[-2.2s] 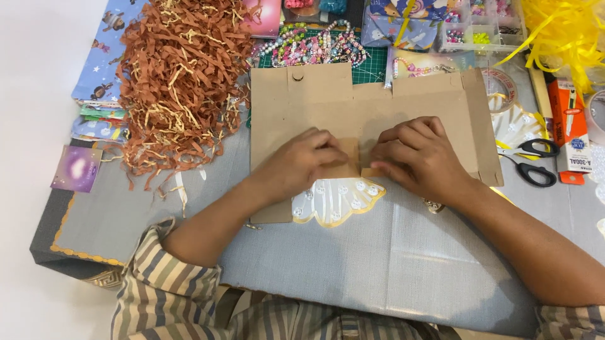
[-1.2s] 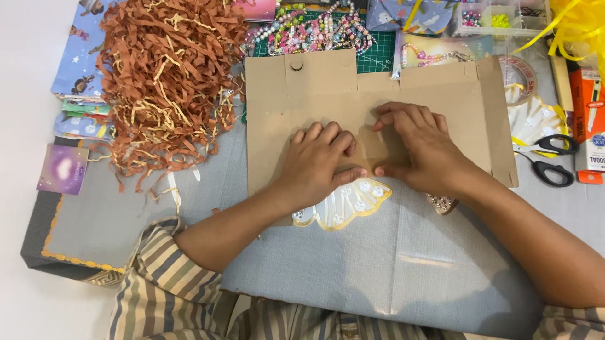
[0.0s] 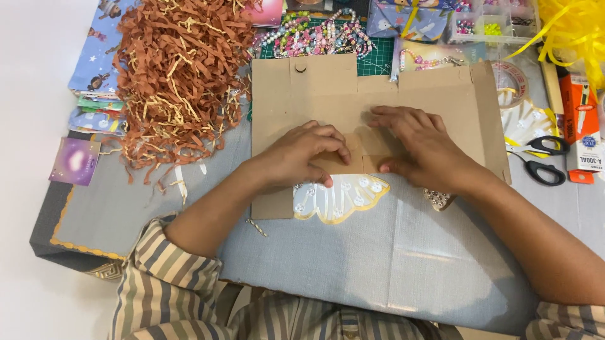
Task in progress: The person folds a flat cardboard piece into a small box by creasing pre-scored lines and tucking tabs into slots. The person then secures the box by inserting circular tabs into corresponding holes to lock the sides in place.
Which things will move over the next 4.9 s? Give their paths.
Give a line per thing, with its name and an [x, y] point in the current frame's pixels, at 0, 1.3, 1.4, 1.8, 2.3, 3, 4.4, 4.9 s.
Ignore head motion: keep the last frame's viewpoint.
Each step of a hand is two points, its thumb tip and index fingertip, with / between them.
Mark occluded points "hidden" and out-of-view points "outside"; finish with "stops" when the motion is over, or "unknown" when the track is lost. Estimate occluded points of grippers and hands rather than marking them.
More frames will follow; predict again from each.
brown cardboard box blank: [376, 125] [380, 124] [381, 124] [381, 125] [383, 123] [385, 174] [381, 178] [383, 179]
left hand: [336, 187]/[344, 163] [263, 148]/[268, 133] [268, 150]/[273, 131] [286, 170]/[276, 148] [273, 172]/[276, 150] [273, 132]/[257, 87] [267, 99]/[279, 132] [305, 152]/[300, 134]
right hand: [378, 171]/[370, 126] [368, 176]/[360, 162] [368, 176]/[360, 162] [369, 177]/[356, 158] [371, 175]/[353, 154] [357, 217]/[367, 206] [349, 135]/[362, 126] [338, 149]/[354, 155]

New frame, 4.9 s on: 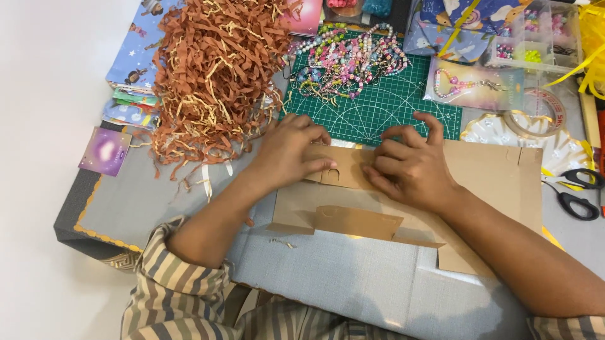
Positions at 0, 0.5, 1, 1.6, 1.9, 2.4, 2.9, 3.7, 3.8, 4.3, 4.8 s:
brown cardboard box blank: [408, 198] [408, 201] [411, 199] [410, 200] [411, 199] [413, 200] [390, 184] [366, 204] [363, 206] [367, 216] [363, 217]
left hand: [330, 163]/[326, 145] [333, 175]/[330, 156] [317, 152]/[316, 153] [299, 149]/[298, 148] [320, 151]/[319, 153] [332, 149]/[330, 154] [303, 129]/[300, 134] [331, 145]/[346, 140] [336, 146]/[351, 150] [357, 171]/[357, 166] [375, 170]/[362, 175]
right hand: [365, 163]/[380, 171] [364, 165]/[367, 154] [375, 157]/[378, 155] [371, 154]/[374, 154] [372, 153]/[375, 153] [372, 153]/[373, 154] [424, 143]/[431, 120] [420, 153]/[418, 165] [420, 155]/[418, 166] [418, 186]/[421, 162] [419, 173]/[419, 168]

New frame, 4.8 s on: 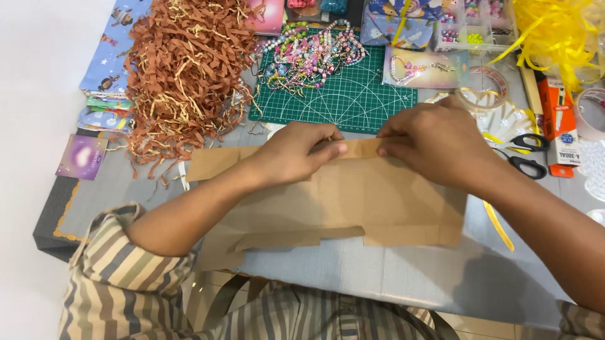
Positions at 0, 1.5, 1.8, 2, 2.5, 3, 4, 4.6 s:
brown cardboard box blank: [336, 194] [295, 186] [298, 194] [302, 194] [312, 193] [311, 171] [308, 73] [333, 72]
left hand: [342, 147]/[331, 154] [361, 140]/[353, 148] [361, 145]/[358, 154] [352, 150]/[338, 160] [333, 133]/[327, 144] [339, 123]/[330, 121] [319, 140]/[323, 132] [316, 133]/[305, 125]
right hand: [383, 147]/[384, 144] [418, 141]/[403, 139] [393, 154]/[388, 148] [399, 147]/[397, 150] [407, 154]/[403, 155] [414, 136]/[411, 137] [406, 147]/[396, 117] [409, 134]/[402, 130]

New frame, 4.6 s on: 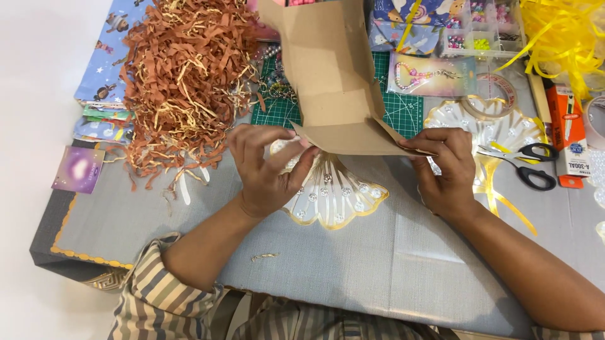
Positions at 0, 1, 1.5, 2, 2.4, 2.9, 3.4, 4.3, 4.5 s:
brown cardboard box blank: [333, 85] [335, 91] [331, 98] [332, 94] [333, 101] [337, 103] [336, 107] stops
left hand: [316, 147]/[305, 141] [325, 160]/[327, 160] [306, 155]/[290, 145] [312, 148]/[312, 154] [300, 143]/[312, 132] [301, 151]/[319, 134] [324, 166]/[321, 155] [332, 187]/[332, 187] [323, 207]/[336, 187]
right hand: [411, 147]/[404, 142] [407, 149]/[410, 141] [390, 165]/[384, 165] [397, 160]/[389, 163] [395, 167]/[388, 171] [401, 161]/[394, 161] [415, 162]/[415, 162] [396, 183]/[396, 182] [392, 191]/[388, 188]

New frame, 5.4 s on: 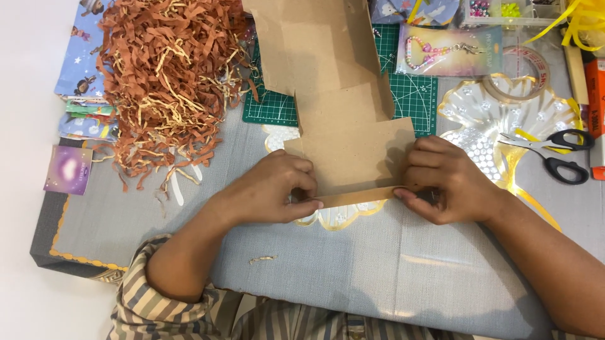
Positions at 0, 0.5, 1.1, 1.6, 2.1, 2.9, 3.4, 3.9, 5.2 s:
brown cardboard box blank: [338, 106] [335, 105] [335, 108] [335, 106] [332, 108] [303, 108] [363, 107] [354, 118] [396, 116]
left hand: [318, 205]/[304, 206] [328, 204]/[346, 205] [311, 201]/[314, 202] [296, 202]/[306, 195] [293, 118]/[283, 77] [271, 156]/[216, 114] [251, 227]/[251, 188] [209, 126]/[236, 109] [326, 177]/[327, 172]
right hand: [396, 192]/[410, 193] [377, 196]/[360, 198] [401, 192]/[384, 196] [395, 184]/[386, 188] [363, 202]/[361, 198] [438, 161]/[426, 160] [517, 107]/[495, 118] [552, 93]/[543, 76] [372, 174]/[384, 169]

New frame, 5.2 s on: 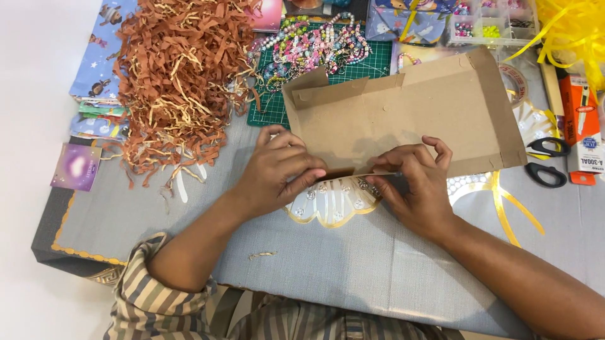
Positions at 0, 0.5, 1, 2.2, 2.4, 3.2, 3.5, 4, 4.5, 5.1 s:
brown cardboard box blank: [389, 118] [388, 121] [372, 112] [359, 125] [360, 122] [354, 123] [355, 124] [356, 126] stops
left hand: [325, 172]/[325, 169] [323, 163]/[320, 164] [334, 179]/[326, 179] [358, 179]/[354, 178] [364, 175]/[361, 174] [354, 175]/[350, 175] [354, 177]/[354, 174] [356, 176]/[358, 175] stops
right hand: [367, 173]/[379, 168] [388, 171]/[396, 153] [409, 142]/[402, 148] [375, 176]/[371, 178] [376, 174]/[371, 178] [372, 182]/[374, 184] [377, 186]/[376, 194] [376, 190]/[371, 197] [379, 195]/[372, 201] [379, 198]/[369, 202]

